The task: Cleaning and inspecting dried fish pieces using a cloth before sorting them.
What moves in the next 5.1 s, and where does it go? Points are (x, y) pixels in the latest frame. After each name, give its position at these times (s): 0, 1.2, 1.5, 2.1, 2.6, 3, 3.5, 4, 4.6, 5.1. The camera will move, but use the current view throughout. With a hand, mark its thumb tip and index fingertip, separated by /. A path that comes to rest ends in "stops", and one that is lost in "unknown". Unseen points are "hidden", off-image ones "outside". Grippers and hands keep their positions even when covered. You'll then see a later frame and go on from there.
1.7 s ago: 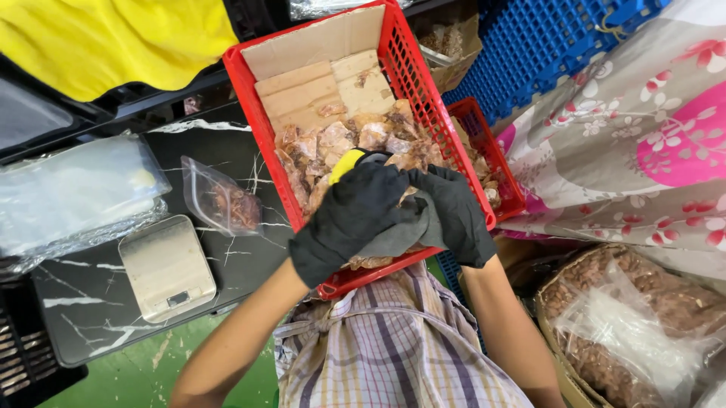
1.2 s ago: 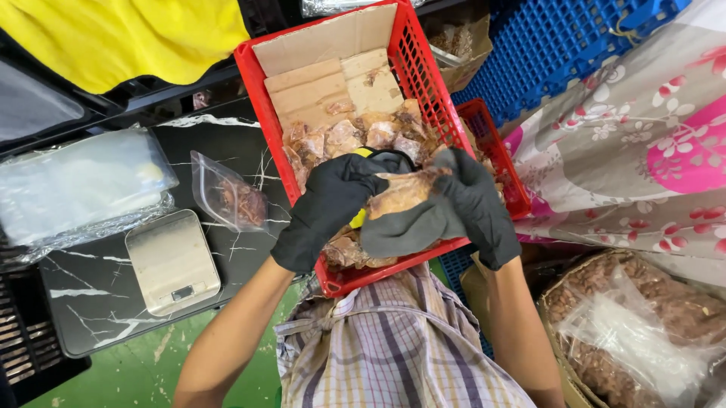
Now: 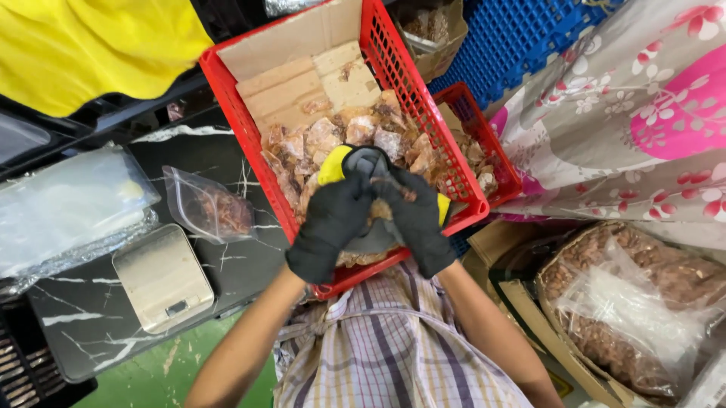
grey and yellow cloth: (372, 221) (384, 231) (393, 227) (405, 212) (391, 214) (382, 212) (386, 212) (393, 211) (396, 213) (387, 218)
tan dried fish piece: (383, 198) (403, 205) (410, 190) hidden hidden hidden hidden hidden hidden hidden
small curled dried fish piece: hidden hidden hidden hidden (431, 147) (406, 151) (409, 172) (425, 167) (425, 169) (406, 178)
left hand: (371, 192)/(364, 191) (399, 189)/(397, 172) (405, 179)/(401, 165) (426, 130)/(416, 122) (424, 155)/(416, 148) (403, 125)/(393, 117) (406, 155)/(402, 147) (413, 156)/(406, 128) (400, 174)/(410, 149) (411, 161)/(403, 153)
right hand: (365, 183)/(377, 172) (409, 192)/(417, 181) (421, 180)/(422, 172) (464, 178)/(452, 203) (414, 170)/(433, 152) (409, 164)/(414, 148) (410, 157)/(409, 145) (431, 160)/(421, 154) (411, 156)/(411, 146) (410, 170)/(420, 154)

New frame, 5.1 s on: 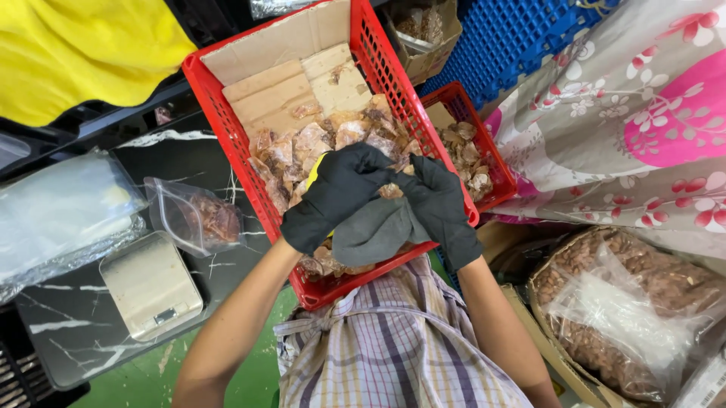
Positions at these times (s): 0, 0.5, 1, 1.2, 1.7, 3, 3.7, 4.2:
grey and yellow cloth: (374, 227) (385, 232) (379, 232) (376, 232) (372, 236) (375, 232) (378, 217) (385, 217)
small curled dried fish piece: (392, 187) (402, 188) (400, 188) (391, 189) (391, 193) (384, 193) (411, 138) (451, 101)
left hand: (397, 171)/(389, 164) (396, 168)/(390, 168) (391, 183)/(386, 164) (390, 177)/(385, 163) (381, 182)/(382, 178) (384, 195)/(378, 188) (416, 117)/(403, 124) (449, 97)/(453, 93)
right hand: (398, 178)/(408, 162) (402, 185)/(403, 174) (397, 180)/(402, 174) (396, 183)/(407, 171) (382, 201)/(379, 189) (390, 199)/(391, 182) (413, 182)/(410, 194) (423, 183)/(421, 195)

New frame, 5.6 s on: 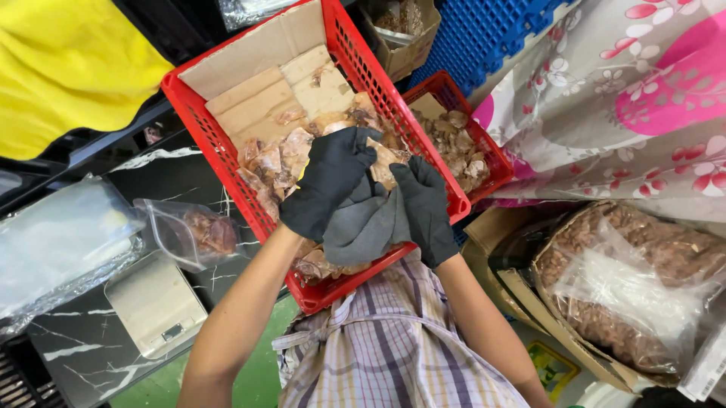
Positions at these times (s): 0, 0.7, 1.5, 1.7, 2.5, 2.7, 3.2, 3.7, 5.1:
pale flat dried fish piece: (386, 162) (379, 177) (369, 189) (365, 188) (360, 192) (353, 185) (359, 175) (355, 185) (364, 192)
left hand: (379, 149)/(371, 148) (372, 186)/(373, 160) (345, 167)/(356, 171) (366, 205)/(359, 169) (346, 171)/(342, 168) (347, 160)/(337, 165) (357, 157)/(340, 161) (340, 151)/(334, 154) (360, 199)/(353, 174)
right hand: (394, 163)/(406, 161) (391, 166)/(372, 180) (376, 169)/(379, 174) (372, 167)/(375, 176) (378, 180)/(382, 171) (373, 182)/(378, 178) (374, 170)/(383, 164) (353, 174)/(364, 166) (349, 183)/(367, 157)

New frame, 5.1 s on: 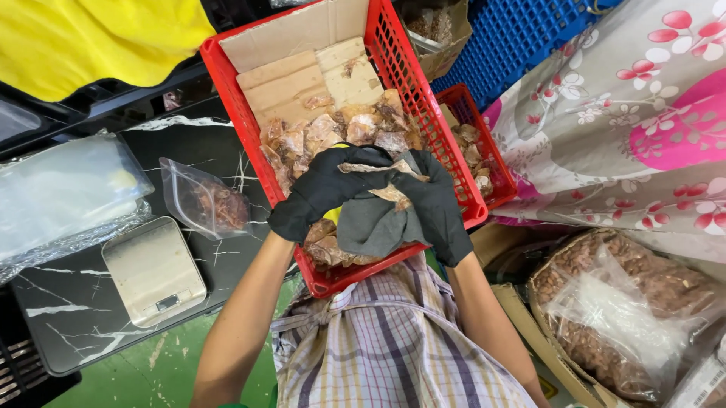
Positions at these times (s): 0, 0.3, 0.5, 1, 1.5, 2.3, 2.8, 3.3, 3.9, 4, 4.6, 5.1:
grey and yellow cloth: (374, 223) (373, 226) (371, 225) (378, 229) (381, 225) (383, 228) (403, 217) (407, 210) (384, 208) (380, 208) (371, 216) (376, 214)
pale flat dried fish piece: (392, 181) (378, 191) (374, 192) (394, 189) (390, 191) (394, 193) (528, 118) hidden hidden hidden hidden hidden
pinkish dried fish piece: (391, 141) (391, 141) (391, 141) (391, 141) (391, 141) (391, 141) (396, 140) (400, 140) (388, 130) (382, 137) (373, 154) (382, 158)
left hand: (392, 187)/(386, 161) (391, 166)/(385, 160) (384, 181)/(377, 161) (396, 193)/(393, 157) (392, 167)/(377, 157) (390, 169)/(388, 155) (520, 96)/(497, 63) (406, 152)/(393, 143) (359, 130)/(370, 121) (363, 144)/(371, 128) (372, 142)/(367, 138) (373, 139)/(357, 142)
right hand: (378, 171)/(396, 149) (388, 191)/(392, 179) (383, 194)/(389, 182) (378, 178)/(389, 162) (390, 182)/(402, 166) (405, 188)/(412, 171) (449, 188)/(447, 198) (460, 171)/(450, 194) (403, 132)/(404, 131) (381, 131)/(391, 122) (393, 136)/(395, 137) (407, 137)/(409, 138)

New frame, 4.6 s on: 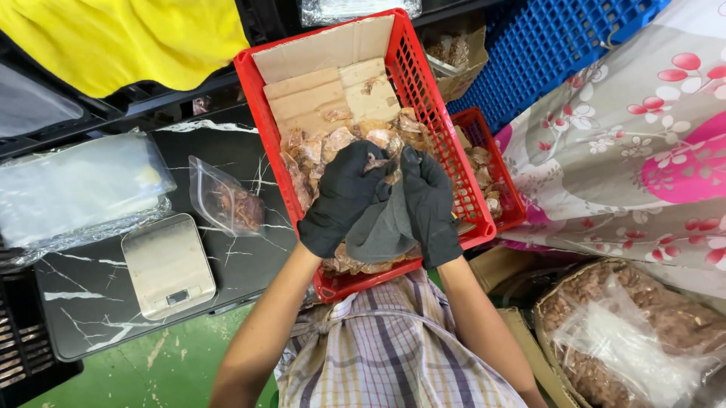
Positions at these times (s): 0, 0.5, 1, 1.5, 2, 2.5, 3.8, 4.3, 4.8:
grey and yellow cloth: (381, 227) (386, 226) (386, 224) (377, 228) (362, 234) (366, 234) (374, 226) (366, 220) (365, 229)
pinkish dried fish piece: (388, 168) (396, 173) (387, 171) (372, 173) (323, 168) (329, 170) hidden hidden hidden
left hand: (388, 156)/(383, 152) (389, 154)/(374, 155) (370, 163)/(369, 158) (367, 163)/(362, 168) (334, 158)/(342, 161) (345, 165)/(348, 162) (305, 166)/(308, 167) (298, 181)/(296, 180) (280, 201)/(279, 201)
right hand: (408, 152)/(409, 154) (421, 155)/(422, 156) (398, 158)/(397, 154) (370, 161)/(389, 141) (347, 190)/(343, 171) (351, 179)/(349, 163) (312, 186)/(295, 175) (285, 181)/(274, 163) (265, 210)/(266, 200)

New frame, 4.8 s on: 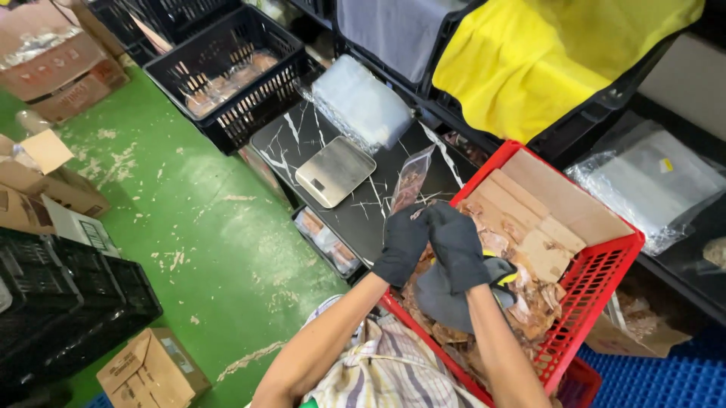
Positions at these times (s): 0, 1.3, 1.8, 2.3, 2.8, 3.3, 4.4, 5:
grey and yellow cloth: (445, 295) (471, 298) (481, 291) (465, 296) (448, 296) (439, 284) (429, 283) (428, 289)
pinkish dried fish piece: hidden (506, 251) (506, 246) (490, 237) (446, 225) (421, 222) (429, 231) (421, 241)
left hand: (431, 216)/(428, 216) (523, 241)/(519, 236) (505, 236)/(503, 232) (495, 219)/(495, 224) (450, 201)/(445, 215) (409, 205)/(411, 210) (415, 255)/(420, 245) (411, 269)/(414, 250)
right hand: (421, 208)/(425, 206) (535, 238)/(531, 236) (537, 233)/(537, 232) (525, 235)/(519, 239) (457, 216)/(467, 217) (438, 207)/(442, 212) (443, 220)/(440, 223) (431, 229)/(429, 228)

